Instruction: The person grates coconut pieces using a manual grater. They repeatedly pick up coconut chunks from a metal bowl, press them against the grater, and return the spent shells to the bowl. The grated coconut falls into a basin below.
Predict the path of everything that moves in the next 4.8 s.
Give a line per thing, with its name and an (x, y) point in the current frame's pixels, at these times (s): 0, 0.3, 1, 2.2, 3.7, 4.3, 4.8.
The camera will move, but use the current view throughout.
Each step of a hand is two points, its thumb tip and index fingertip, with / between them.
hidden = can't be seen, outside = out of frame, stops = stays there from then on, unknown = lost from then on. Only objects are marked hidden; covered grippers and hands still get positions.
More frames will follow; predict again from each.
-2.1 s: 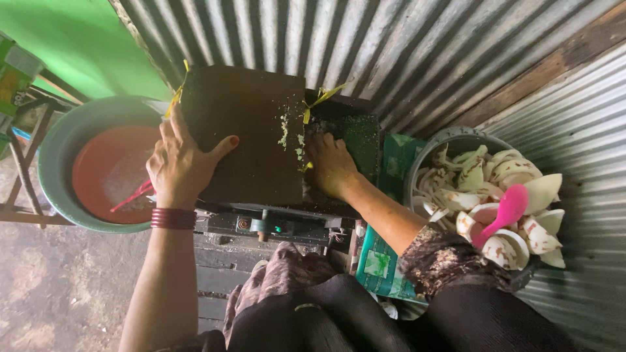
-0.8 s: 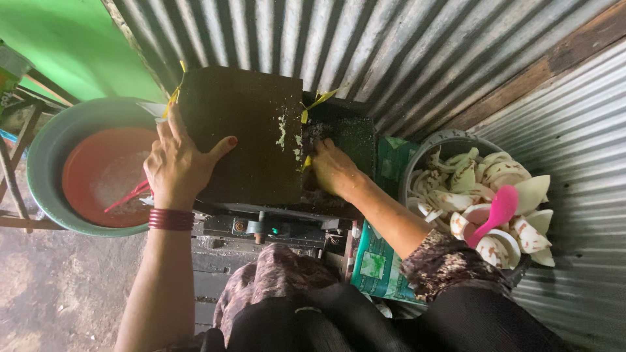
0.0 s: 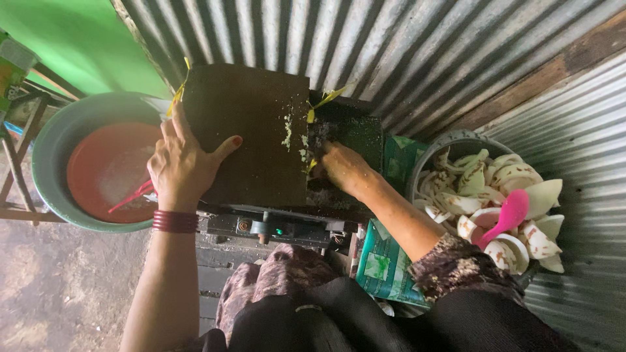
white coconut chunk: (462, 203) (462, 203) (462, 203) hidden (316, 141) (315, 144) (315, 153)
right hand: (334, 165)/(329, 164) (322, 168)/(328, 166) (324, 166)/(318, 164) (454, 200)/(456, 185) (327, 154)/(319, 129) (325, 158)/(318, 144) (334, 159)/(327, 148)

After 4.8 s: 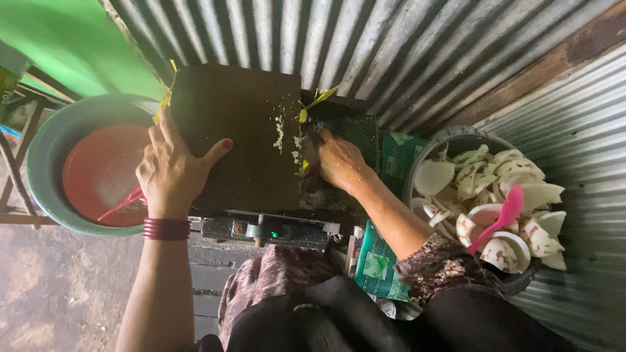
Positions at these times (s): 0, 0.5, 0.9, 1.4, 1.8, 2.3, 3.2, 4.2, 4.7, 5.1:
rounded white coconut piece: (432, 177) (432, 177) (432, 177) (432, 177) (432, 177) (432, 177) (432, 177) (331, 166) (317, 162) (314, 167)
right hand: (330, 161)/(323, 149) (321, 167)/(315, 151) (324, 170)/(319, 155) (319, 164)/(311, 158) (321, 173)/(312, 159) (315, 178)/(314, 164) (352, 160)/(343, 150) (341, 182)/(331, 143) (331, 174)/(315, 150) (328, 174)/(312, 147)

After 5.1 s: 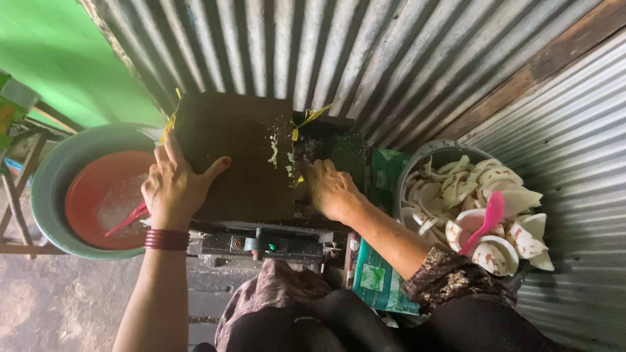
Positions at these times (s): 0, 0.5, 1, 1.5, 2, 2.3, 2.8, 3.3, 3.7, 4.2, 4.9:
rounded white coconut piece: (306, 182) (305, 183) (307, 162) (306, 199) (307, 198) (307, 185) (306, 185) hidden hidden hidden hidden
right hand: (320, 188)/(304, 164) (326, 186)/(309, 160) (316, 175)/(301, 158) (316, 213)/(315, 185) (319, 211)/(312, 183) (321, 193)/(307, 164) (324, 189)/(307, 167) (314, 189)/(314, 172) (311, 189)/(308, 164) (311, 189)/(310, 176) (308, 198)/(304, 195)

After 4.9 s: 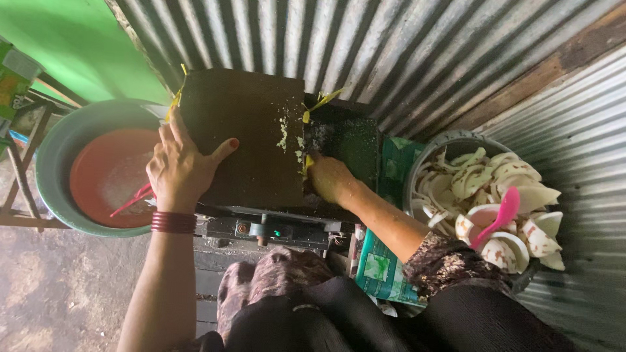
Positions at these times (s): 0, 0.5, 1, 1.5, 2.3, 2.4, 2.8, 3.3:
brown-speckled coconut chunk: (471, 181) (471, 181) (471, 181) (452, 168) (424, 148) (374, 155) (323, 151) (314, 148)
right hand: (315, 183)/(312, 179) (318, 176)/(311, 179) (308, 176)/(309, 173) (450, 167)/(463, 155) (435, 153)/(430, 143) (391, 151)/(382, 137) (344, 162)/(327, 140) (320, 158)/(310, 140)

